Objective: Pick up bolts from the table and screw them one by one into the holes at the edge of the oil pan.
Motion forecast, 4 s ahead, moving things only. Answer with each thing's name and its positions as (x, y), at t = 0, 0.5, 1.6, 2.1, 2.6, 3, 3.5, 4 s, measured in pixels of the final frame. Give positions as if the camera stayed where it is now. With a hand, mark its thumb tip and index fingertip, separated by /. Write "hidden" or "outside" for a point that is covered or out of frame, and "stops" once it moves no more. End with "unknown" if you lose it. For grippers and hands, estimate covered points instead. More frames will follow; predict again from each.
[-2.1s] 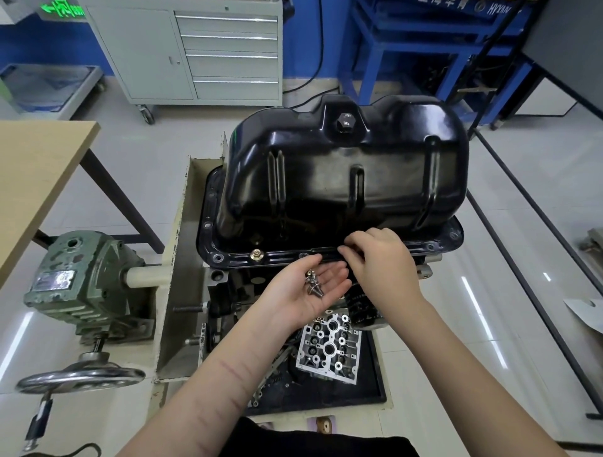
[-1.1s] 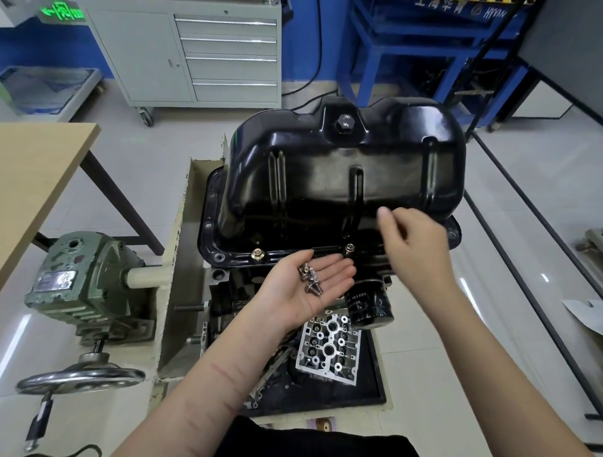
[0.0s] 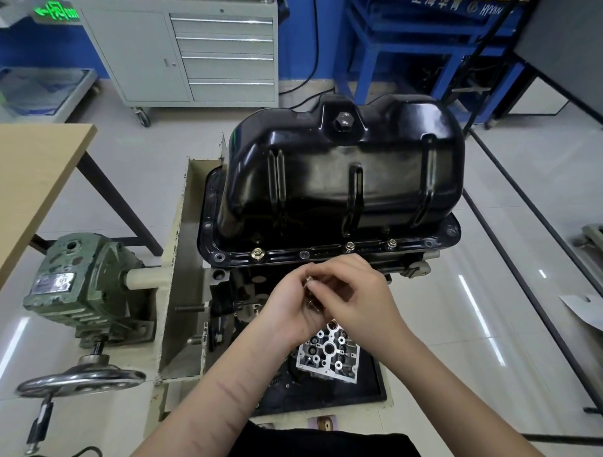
handful of silver bolts: (311, 296) (311, 295) (284, 289) stops
silver flange bolt: (308, 281) (345, 248) (303, 252) stops
left hand: (321, 266)/(345, 274) (320, 267)/(346, 277) (297, 262)/(311, 269) (297, 255)/(310, 266) stops
right hand: (309, 283)/(302, 274) (347, 250)/(348, 243) (301, 245)/(295, 239) (291, 238)/(306, 231) (302, 245)/(296, 239) (291, 238)/(303, 235) (294, 237)/(301, 235) (306, 249)/(298, 240)

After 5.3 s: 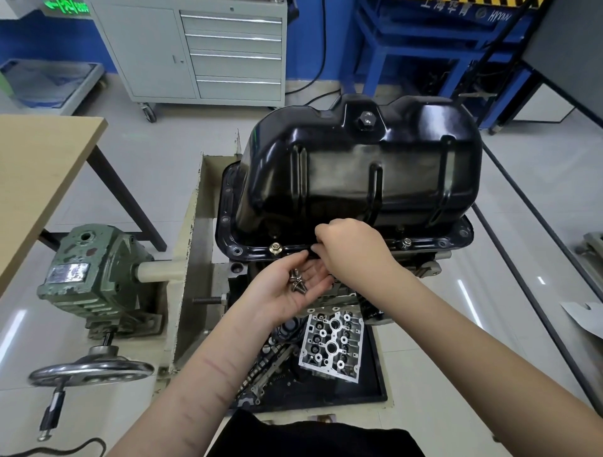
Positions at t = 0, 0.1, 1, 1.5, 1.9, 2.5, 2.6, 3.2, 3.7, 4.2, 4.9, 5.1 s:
handful of silver bolts: (297, 281) (297, 281) (297, 281) (299, 282) (300, 282) (192, 279) (199, 279) (202, 276) stops
silver flange bolt: hidden hidden hidden (360, 236) (365, 233) (235, 243) (236, 242) hidden hidden hidden hidden hidden
left hand: (311, 252)/(323, 263) (311, 252)/(323, 263) (311, 250)/(327, 262) (309, 253)/(327, 269) (312, 262)/(332, 272) (201, 255)/(214, 253) (209, 256)/(222, 256) (216, 253)/(219, 257) stops
right hand: (310, 235)/(316, 231) (309, 234)/(317, 230) (315, 233)/(322, 231) (362, 232)/(359, 231) (370, 232)/(366, 228) (237, 234)/(232, 231) (239, 233)/(233, 230) (239, 238)/(239, 234) (238, 236)/(237, 238) (241, 234)/(234, 234) (237, 231)/(237, 231) (235, 234)/(230, 226)

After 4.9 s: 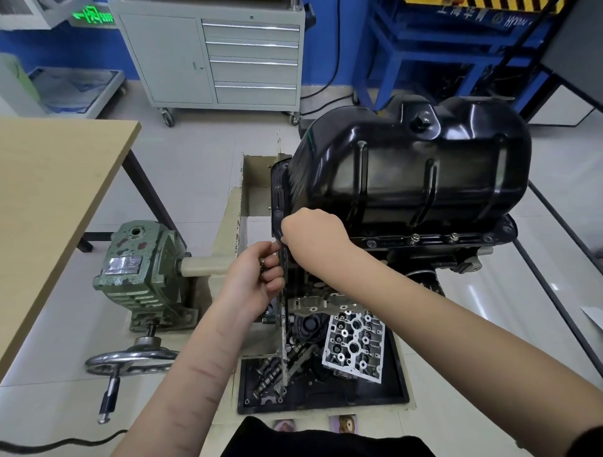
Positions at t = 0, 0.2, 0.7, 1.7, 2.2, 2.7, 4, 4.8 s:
handful of silver bolts: (262, 265) (262, 265) (254, 267) (247, 280) (243, 283) (243, 285) (244, 294) (247, 293)
left hand: (272, 246)/(278, 246) (271, 245)/(279, 247) (264, 247)/(276, 246) (257, 257)/(272, 255) (255, 260)/(270, 259) (255, 260)/(270, 259) (258, 269)/(271, 267) (260, 266)/(273, 265)
right hand: (293, 225)/(290, 225) (291, 227)/(285, 220) (293, 225)/(284, 220) (291, 227)/(290, 223) (299, 235)/(290, 236) (273, 225)/(291, 220) (296, 228)/(290, 225) (302, 230)/(293, 224)

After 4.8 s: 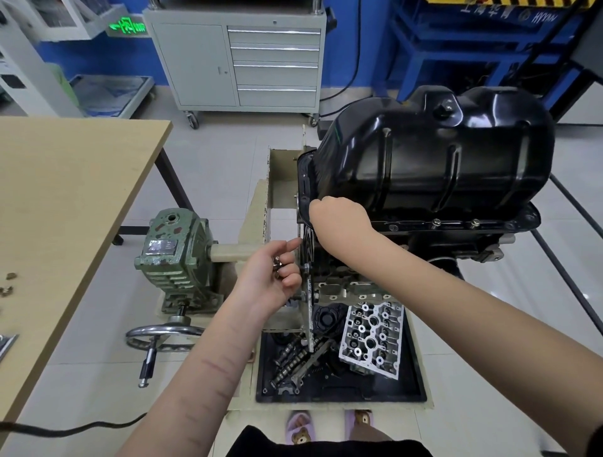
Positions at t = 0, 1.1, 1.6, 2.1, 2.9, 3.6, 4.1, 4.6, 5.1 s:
handful of silver bolts: (277, 268) (297, 258) (397, 253) (489, 248) (493, 250) (493, 251) (492, 251) (499, 250) (506, 254)
silver flange bolt: hidden hidden hidden (535, 206) hidden hidden hidden hidden (505, 221)
left hand: (289, 244)/(302, 243) (291, 225)/(326, 227) (396, 216)/(422, 218) (487, 222)/(515, 227) (496, 226)/(524, 236) (495, 226)/(520, 236) (495, 225)/(521, 236) (501, 222)/(531, 237) (500, 219)/(543, 235)
right hand: (328, 213)/(319, 207) (295, 227)/(291, 220) (394, 230)/(389, 224) (548, 203)/(559, 195) (507, 216)/(494, 213) (504, 214)/(505, 213) (501, 211)/(503, 213) (499, 212)/(500, 213) (529, 212)/(518, 212)

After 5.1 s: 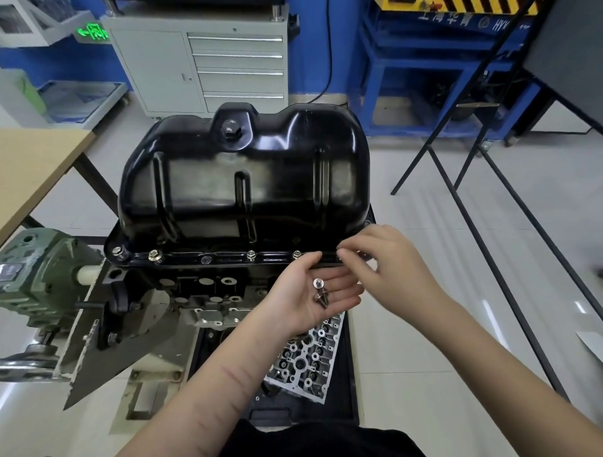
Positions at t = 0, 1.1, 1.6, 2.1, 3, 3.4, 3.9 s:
handful of silver bolts: (320, 293) (375, 304) (373, 297) (360, 299) (363, 293) (363, 294) (364, 288)
silver flange bolt: hidden (373, 263) (383, 246) (366, 242) (363, 242) (361, 243) hidden
left hand: (325, 251)/(356, 272) (378, 266)/(397, 268) (377, 251)/(404, 275) (371, 294)/(385, 278) (377, 285)/(388, 275) (377, 285)/(387, 273) (379, 278)/(390, 268)
right hand: (335, 248)/(334, 246) (375, 271)/(370, 260) (386, 244)/(381, 240) (370, 236)/(361, 236) (353, 231)/(363, 227) (357, 238)/(373, 241) (356, 232)/(361, 229)

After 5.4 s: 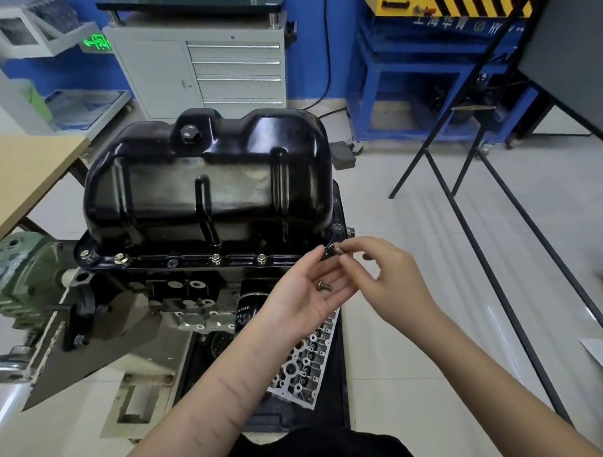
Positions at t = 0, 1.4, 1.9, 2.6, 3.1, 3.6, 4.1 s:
silver flange bolt: (337, 249) (336, 220) stops
silver flange bolt: (324, 286) (317, 285) (319, 284) (320, 284) (320, 284) (328, 272) (347, 228)
left hand: (328, 248)/(355, 261) (328, 259)/(341, 264) (331, 259)/(345, 263) (334, 260)/(346, 264) (331, 259)/(345, 264) (312, 237)/(354, 249) (320, 227)/(359, 242)
right hand: (341, 260)/(332, 250) (341, 217)/(341, 219) (336, 215)/(339, 215) (332, 219)/(339, 216) (338, 223)/(332, 217) (324, 250)/(320, 251) (346, 233)/(345, 230)

